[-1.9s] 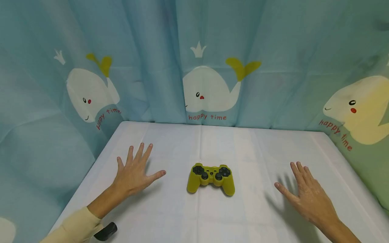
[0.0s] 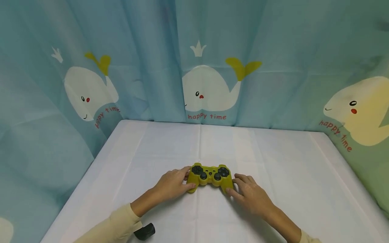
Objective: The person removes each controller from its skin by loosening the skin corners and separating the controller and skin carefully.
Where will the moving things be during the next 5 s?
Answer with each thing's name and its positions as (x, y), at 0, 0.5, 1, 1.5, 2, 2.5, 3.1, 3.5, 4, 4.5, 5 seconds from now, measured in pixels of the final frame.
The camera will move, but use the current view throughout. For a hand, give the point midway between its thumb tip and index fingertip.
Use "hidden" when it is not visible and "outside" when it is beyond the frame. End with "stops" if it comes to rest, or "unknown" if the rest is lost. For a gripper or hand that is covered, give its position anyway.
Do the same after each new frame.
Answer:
black game controller with yellow silicone skin: (210, 176) (210, 176) (211, 175) (210, 182) (211, 187) (212, 190) stops
left hand: (194, 178) (194, 176) (194, 173) (194, 179) (207, 186) (209, 192) stops
right hand: (229, 186) (229, 178) (229, 177) (227, 181) (224, 185) (221, 181) (218, 179) (220, 179) (222, 183) (221, 183) (219, 185)

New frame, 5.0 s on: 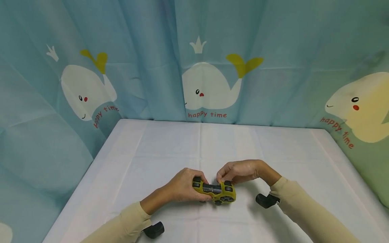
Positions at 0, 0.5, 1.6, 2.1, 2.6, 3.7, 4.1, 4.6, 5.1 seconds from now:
right hand: (220, 185) (222, 186) (226, 179) (230, 178) (227, 179) (227, 185) (221, 190) (221, 188) (217, 180)

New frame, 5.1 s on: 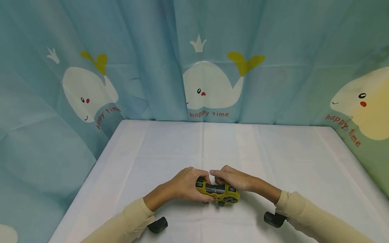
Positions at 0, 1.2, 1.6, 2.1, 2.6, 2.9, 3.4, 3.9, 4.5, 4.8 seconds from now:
right hand: (220, 180) (235, 166) (231, 174) (233, 186) (228, 188) (226, 193) (226, 193) (237, 194) (235, 189) (236, 186)

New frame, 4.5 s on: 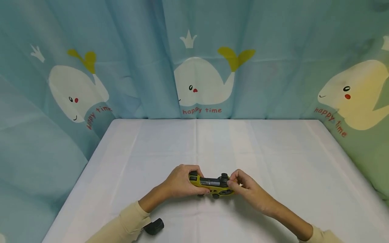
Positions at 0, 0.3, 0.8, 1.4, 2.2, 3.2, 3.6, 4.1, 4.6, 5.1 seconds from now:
left hand: (206, 188) (206, 187) (206, 189) (206, 187) (207, 181) (199, 170) (200, 170) (195, 167) (191, 168) (195, 170)
right hand: (229, 183) (229, 180) (232, 179) (233, 184) (229, 174) (212, 179) (208, 181) (208, 182) (212, 183) (216, 181)

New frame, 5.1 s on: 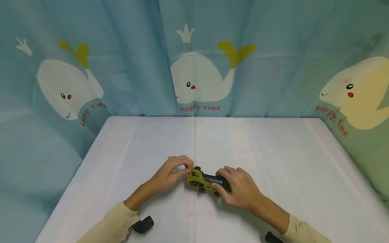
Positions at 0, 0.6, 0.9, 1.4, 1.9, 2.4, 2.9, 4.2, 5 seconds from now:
left hand: (192, 171) (200, 173) (202, 177) (202, 177) (197, 176) (189, 180) (186, 182) (193, 173) (188, 171)
right hand: (214, 182) (213, 182) (214, 181) (215, 179) (215, 177) (217, 177) (218, 177) stops

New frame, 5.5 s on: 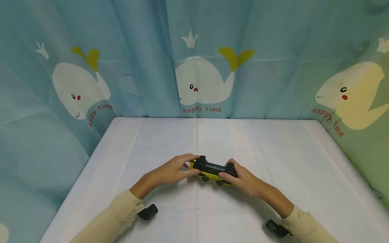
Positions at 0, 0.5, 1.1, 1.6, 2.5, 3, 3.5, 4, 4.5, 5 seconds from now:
left hand: (199, 164) (198, 163) (197, 173) (197, 173) (205, 174) (207, 177) (206, 180) (205, 177) stops
right hand: (222, 173) (229, 168) (224, 172) (224, 176) (213, 175) (216, 182) (215, 181) (217, 182) (216, 176) (224, 176)

